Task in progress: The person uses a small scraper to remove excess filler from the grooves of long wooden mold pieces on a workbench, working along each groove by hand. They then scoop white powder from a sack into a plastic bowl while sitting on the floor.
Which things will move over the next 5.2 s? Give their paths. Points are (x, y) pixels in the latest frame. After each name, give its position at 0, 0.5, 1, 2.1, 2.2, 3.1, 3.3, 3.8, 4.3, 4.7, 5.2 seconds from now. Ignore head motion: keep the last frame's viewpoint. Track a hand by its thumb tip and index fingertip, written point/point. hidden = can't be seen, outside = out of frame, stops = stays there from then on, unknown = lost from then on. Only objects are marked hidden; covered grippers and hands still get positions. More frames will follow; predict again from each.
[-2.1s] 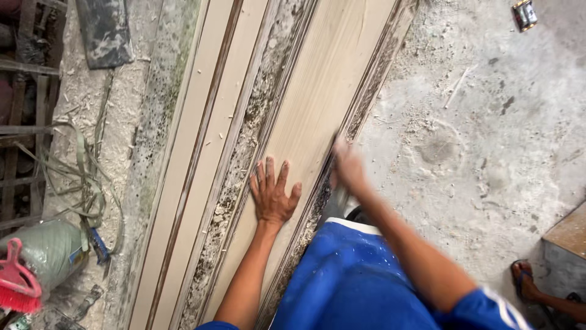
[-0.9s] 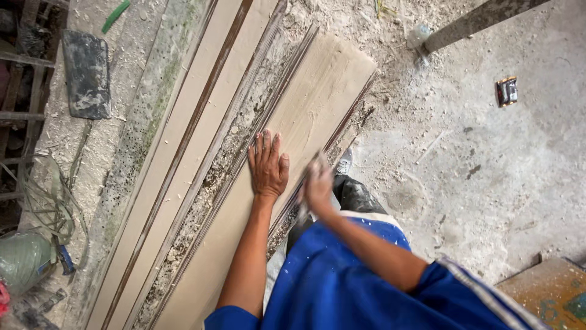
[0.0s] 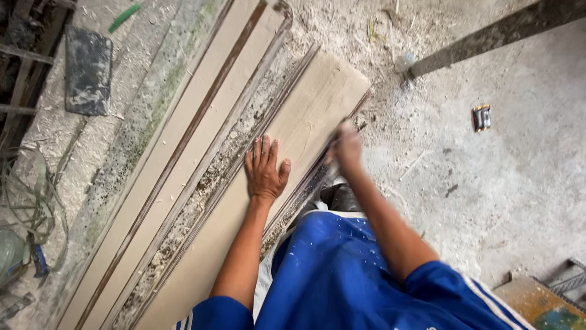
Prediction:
small metal scraper with dark handle: (336, 147) (353, 129) (412, 44) (240, 254) (232, 266) (284, 177) (243, 227) (180, 311) outside (183, 310) outside
left hand: (288, 157)/(275, 137) (284, 147)/(274, 132) (313, 176)/(297, 169) (246, 261)/(236, 260) (242, 271)/(233, 266) (266, 200)/(248, 201) (216, 260)/(206, 257) outside outside outside/(165, 326) outside
right hand: (347, 113)/(340, 120) (354, 139)/(344, 126) (403, 66)/(388, 67) (242, 265)/(235, 257) (232, 275)/(222, 262) (280, 196)/(276, 193) (236, 252)/(232, 248) outside/(172, 324) outside (194, 322)/(196, 312) outside

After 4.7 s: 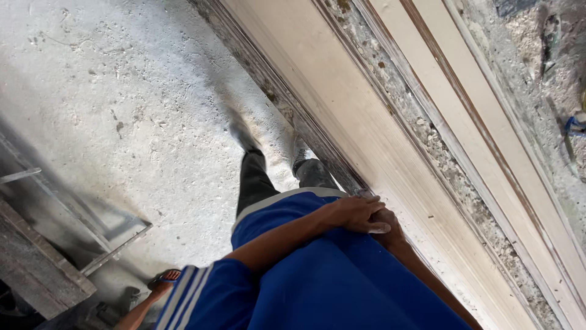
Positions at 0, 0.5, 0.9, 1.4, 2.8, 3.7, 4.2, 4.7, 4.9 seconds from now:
small metal scraper with dark handle: (371, 202) (291, 113) outside (324, 181) (450, 200) outside (517, 257) (467, 165) (442, 125)
left hand: (385, 227)/(381, 203) (273, 78)/(276, 60) outside (272, 142)/(288, 123) (394, 231)/(392, 220) (480, 281)/(475, 254) (484, 290)/(477, 257) (418, 161)/(391, 136) (408, 153)/(386, 130)
right hand: (359, 217)/(360, 211) (271, 93)/(276, 89) outside (320, 159)/(324, 155) (445, 205)/(449, 197) outside/(545, 320) (502, 262)/(495, 249) (454, 167)/(437, 151) (425, 126)/(415, 116)

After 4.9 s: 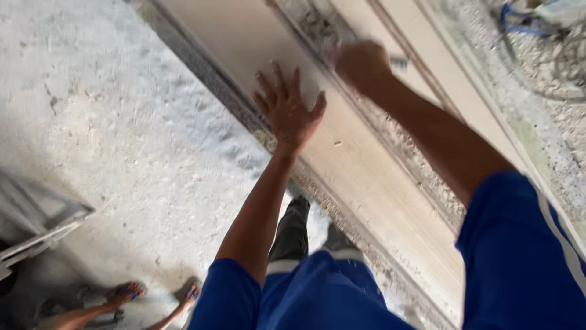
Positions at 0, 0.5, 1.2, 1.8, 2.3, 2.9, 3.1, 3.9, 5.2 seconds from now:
small metal scraper with dark handle: (366, 59) (445, 176) (364, 62) outside outside outside outside outside outside
left hand: (323, 90)/(293, 62) (318, 98)/(290, 72) (248, 0)/outside outside outside outside outside outside outside
right hand: (346, 61)/(335, 49) (419, 167)/(407, 145) (348, 70)/(328, 50) outside outside outside outside outside outside

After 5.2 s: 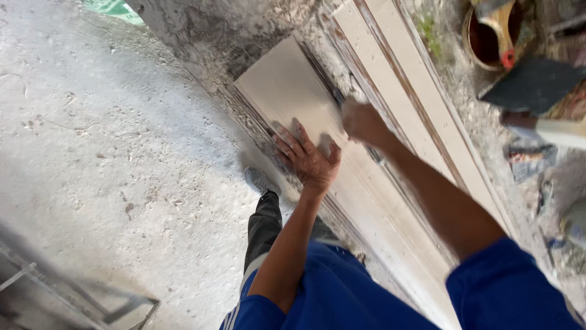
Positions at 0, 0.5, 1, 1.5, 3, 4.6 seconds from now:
small metal scraper with dark handle: (355, 121) (365, 133) (436, 252) (332, 82) (399, 201) outside
left hand: (335, 138)/(294, 117) (331, 135)/(290, 115) (325, 131)/(287, 115) (342, 142)/(307, 122) (397, 225)/(381, 203) outside
right hand: (335, 108)/(339, 97) (356, 135)/(362, 140) (430, 255)/(433, 243) (329, 90)/(328, 87) (401, 209)/(400, 206) outside

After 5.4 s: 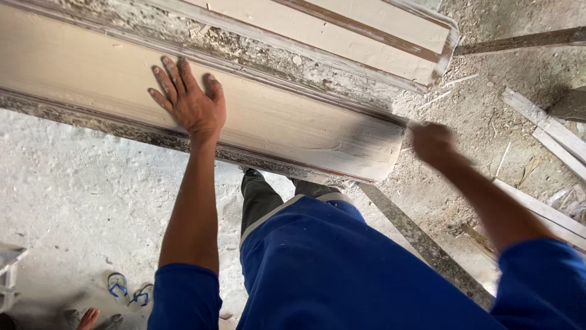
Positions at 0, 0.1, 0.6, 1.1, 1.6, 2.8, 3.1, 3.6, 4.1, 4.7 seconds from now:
small metal scraper with dark handle: (414, 128) (497, 182) (414, 136) (229, 66) (418, 125) (247, 67) (59, 10) (237, 63) (30, 2) (81, 6)
left hand: (211, 77)/(182, 58) (210, 76)/(181, 59) (207, 80)/(182, 63) (199, 79)/(174, 66) (101, 40)/(55, 44) outside outside outside outside outside
right hand: (413, 147)/(422, 150) (461, 175)/(475, 178) (406, 140)/(398, 129) (198, 62)/(219, 72) (388, 120)/(387, 113) (242, 75)/(250, 71) (15, 6)/(49, 14) (212, 69)/(232, 58) outside (55, 8)/(94, 10)

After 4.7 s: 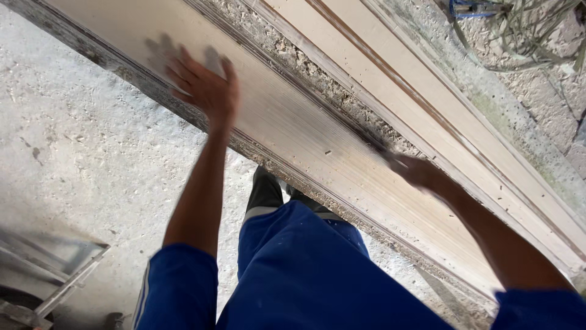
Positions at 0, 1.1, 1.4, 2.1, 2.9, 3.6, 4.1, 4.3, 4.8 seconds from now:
small metal scraper with dark handle: (396, 160) (189, 1) (331, 117) outside outside (222, 113) (193, 59) (252, 98) (381, 195)
left hand: (228, 54)/(180, 44) (138, 4)/outside outside outside outside outside outside (121, 17)/outside (214, 112)/(223, 85)
right hand: (388, 162)/(386, 154) outside (319, 118)/(323, 112) outside outside (251, 92)/(247, 95) (220, 53)/(231, 69) (280, 97)/(275, 98) (409, 195)/(392, 192)

